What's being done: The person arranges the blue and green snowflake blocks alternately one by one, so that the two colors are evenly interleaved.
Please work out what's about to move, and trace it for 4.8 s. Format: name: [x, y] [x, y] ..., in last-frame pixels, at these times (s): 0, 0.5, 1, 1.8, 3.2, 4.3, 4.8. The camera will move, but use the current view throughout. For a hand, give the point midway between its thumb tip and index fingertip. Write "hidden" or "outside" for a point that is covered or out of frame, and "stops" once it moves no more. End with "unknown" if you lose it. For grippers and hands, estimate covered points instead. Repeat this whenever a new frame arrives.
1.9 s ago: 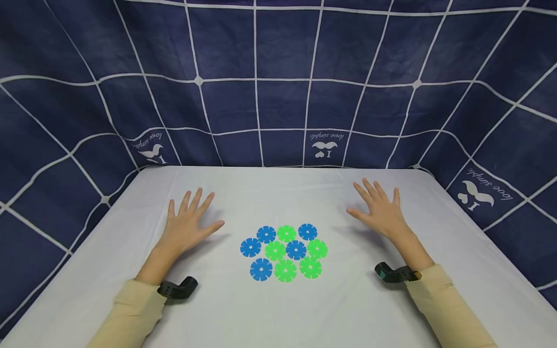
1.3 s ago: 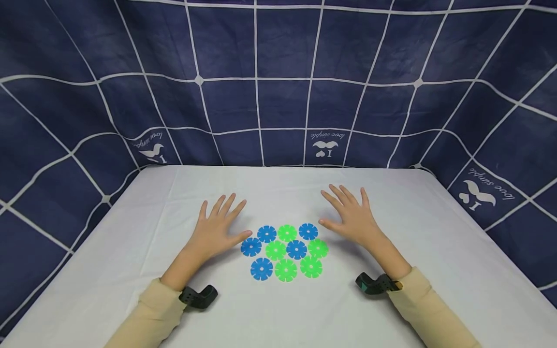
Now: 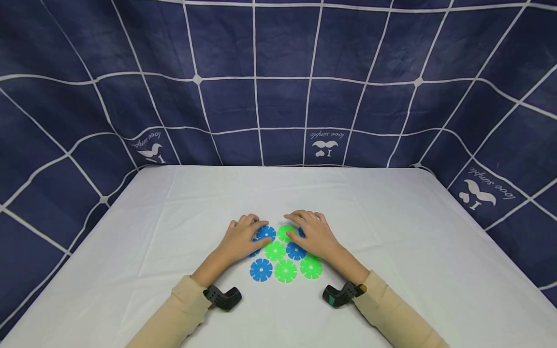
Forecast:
blue snowflake block: [266, 234] [267, 234] [266, 234] [263, 231] [229, 213] [222, 214] [222, 215]
left hand: [266, 234] [266, 235] [265, 235] [263, 231] [224, 210] [215, 213] [215, 213]

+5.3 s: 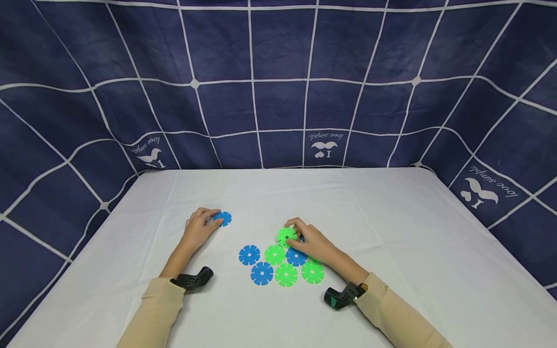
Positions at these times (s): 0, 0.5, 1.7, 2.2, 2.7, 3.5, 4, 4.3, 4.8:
green snowflake block: [286, 237] [286, 236] [260, 216] [246, 216] stops
right hand: [282, 237] [282, 235] [255, 216] [241, 215] [240, 216] [240, 220] [239, 220] [239, 220] [247, 216]

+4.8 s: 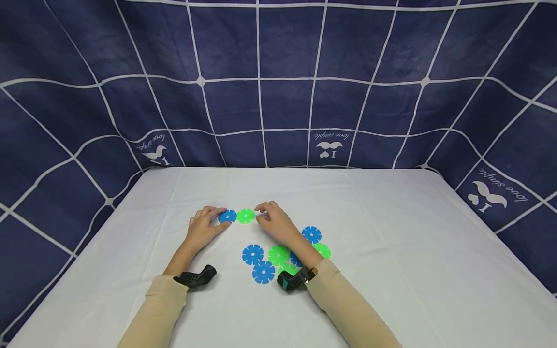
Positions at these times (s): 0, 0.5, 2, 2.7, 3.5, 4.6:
right hand: [251, 215] [274, 217] [308, 235] [308, 235] [310, 234] [306, 230]

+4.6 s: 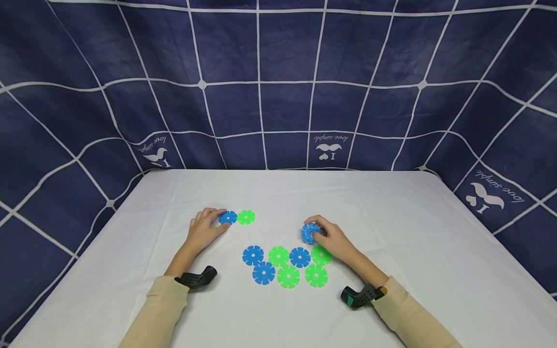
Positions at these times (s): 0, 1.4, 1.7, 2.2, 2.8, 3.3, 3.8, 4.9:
blue snowflake block: [311, 233] [266, 211] [267, 213] [265, 217] stops
right hand: [306, 231] [263, 210] [262, 213] [261, 217] [259, 218] [258, 218] [259, 217] [268, 254]

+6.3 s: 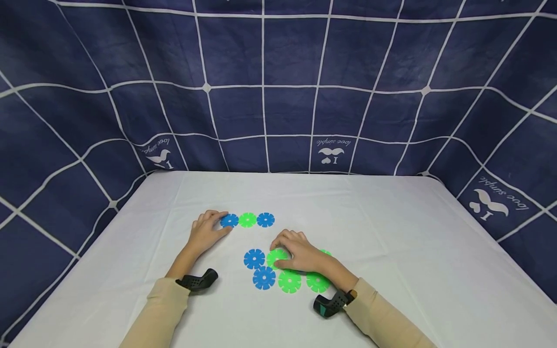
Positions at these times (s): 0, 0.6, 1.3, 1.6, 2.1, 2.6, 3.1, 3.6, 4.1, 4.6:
green snowflake block: [278, 258] [277, 256] [283, 238] [288, 227] [290, 226] [288, 226] [287, 225] [284, 219] stops
right hand: [269, 261] [267, 258] [277, 238] [285, 228] stops

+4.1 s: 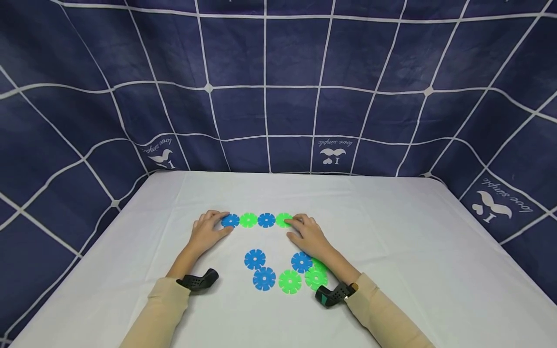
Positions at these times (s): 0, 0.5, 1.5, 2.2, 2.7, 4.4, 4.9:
blue snowflake block: [255, 259] [255, 259] [255, 259] [255, 260] [255, 258] [270, 247] [290, 227]
right hand: [282, 229] [284, 229] [258, 259] [254, 261] [252, 260] [267, 243] [288, 223]

